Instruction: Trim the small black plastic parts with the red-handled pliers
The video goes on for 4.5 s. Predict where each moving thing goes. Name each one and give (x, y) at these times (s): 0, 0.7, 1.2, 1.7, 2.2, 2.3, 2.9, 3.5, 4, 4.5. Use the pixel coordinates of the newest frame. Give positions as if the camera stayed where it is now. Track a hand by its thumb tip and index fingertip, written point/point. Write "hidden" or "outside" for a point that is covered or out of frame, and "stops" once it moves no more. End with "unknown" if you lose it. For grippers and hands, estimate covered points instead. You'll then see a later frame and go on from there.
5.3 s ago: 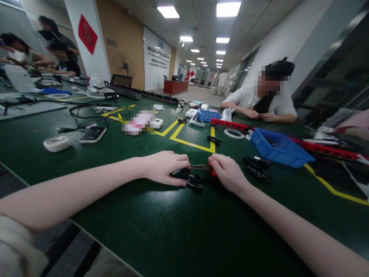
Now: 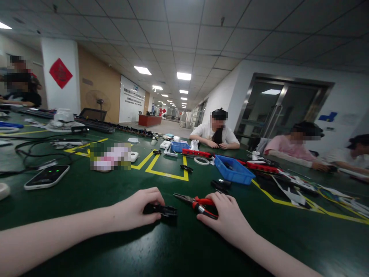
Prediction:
red-handled needle-nose pliers: (196, 203) (198, 215) (196, 218) (195, 220) (196, 223) (196, 224) (196, 221) (195, 219) stops
small black plastic part: (162, 212) (171, 218) (169, 218) (170, 220) (158, 218) (160, 219) (161, 219) (161, 218) stops
left hand: (160, 216)/(164, 209) (168, 222)/(170, 217) (167, 226)/(169, 220) (167, 226)/(172, 215) (159, 232)/(164, 220) (158, 229)/(162, 221) (161, 223)/(166, 218) (162, 221)/(166, 217) (160, 219)/(166, 216) (160, 217)/(170, 216)
right hand: (199, 214)/(205, 204) (204, 227)/(204, 205) (203, 233)/(203, 210) (202, 233)/(203, 213) (203, 238)/(204, 215) (203, 238)/(204, 215) (202, 236)/(203, 214) (201, 238)/(201, 208) (202, 232)/(202, 214) (202, 230)/(201, 210)

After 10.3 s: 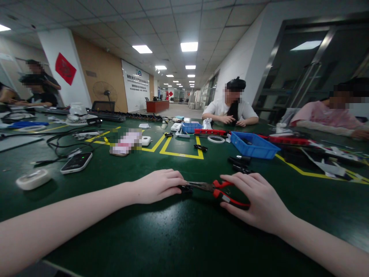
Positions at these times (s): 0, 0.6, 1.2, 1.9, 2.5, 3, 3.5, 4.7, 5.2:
right hand: (224, 200)/(220, 178) (222, 201)/(220, 183) stops

